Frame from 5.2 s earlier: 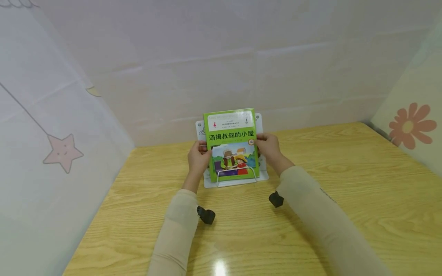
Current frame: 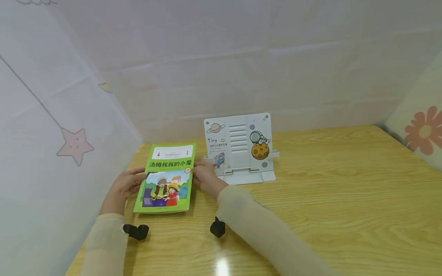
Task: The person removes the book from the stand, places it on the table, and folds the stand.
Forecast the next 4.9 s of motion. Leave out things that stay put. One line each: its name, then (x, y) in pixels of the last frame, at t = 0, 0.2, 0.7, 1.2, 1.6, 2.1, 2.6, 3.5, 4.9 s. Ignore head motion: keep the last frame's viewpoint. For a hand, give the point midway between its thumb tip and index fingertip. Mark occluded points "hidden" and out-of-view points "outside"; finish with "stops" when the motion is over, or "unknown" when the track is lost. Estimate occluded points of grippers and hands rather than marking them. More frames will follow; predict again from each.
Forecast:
green illustrated book: (168, 176) (168, 178) (170, 181) (169, 182) stops
left hand: (149, 172) (149, 174) (152, 179) (152, 180) (149, 179) (145, 170) (154, 158) (182, 147) (212, 148)
right hand: (195, 167) (194, 170) (196, 174) (197, 177) (198, 176) (197, 174) (203, 168) (260, 144) (275, 139)

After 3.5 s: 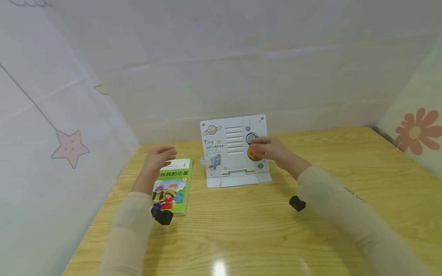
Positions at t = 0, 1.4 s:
left hand: (178, 149) (208, 149)
right hand: (256, 145) (270, 140)

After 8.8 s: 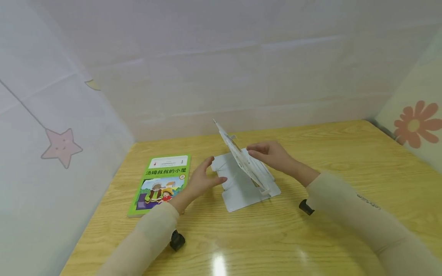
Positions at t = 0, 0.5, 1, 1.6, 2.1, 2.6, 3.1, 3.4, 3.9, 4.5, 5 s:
white folding book stand: (242, 169) (242, 169) (242, 169) (241, 170) (242, 169) (246, 167) (250, 165) (251, 164) stops
left hand: (224, 167) (228, 174) (229, 178) stops
right hand: (252, 151) (249, 165) (251, 175) (252, 176) (254, 175) (260, 172) (268, 169) (273, 168) stops

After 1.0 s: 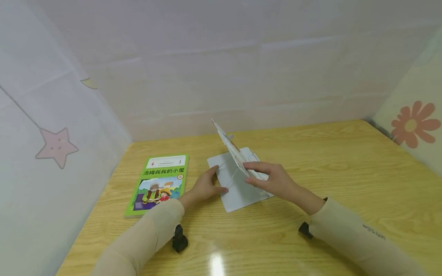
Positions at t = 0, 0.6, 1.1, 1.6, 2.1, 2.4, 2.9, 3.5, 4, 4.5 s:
white folding book stand: (240, 169) (240, 170) (241, 169) (245, 167) (248, 165) stops
right hand: (250, 175) (251, 176) (253, 176) (259, 172) (267, 169) (272, 168) stops

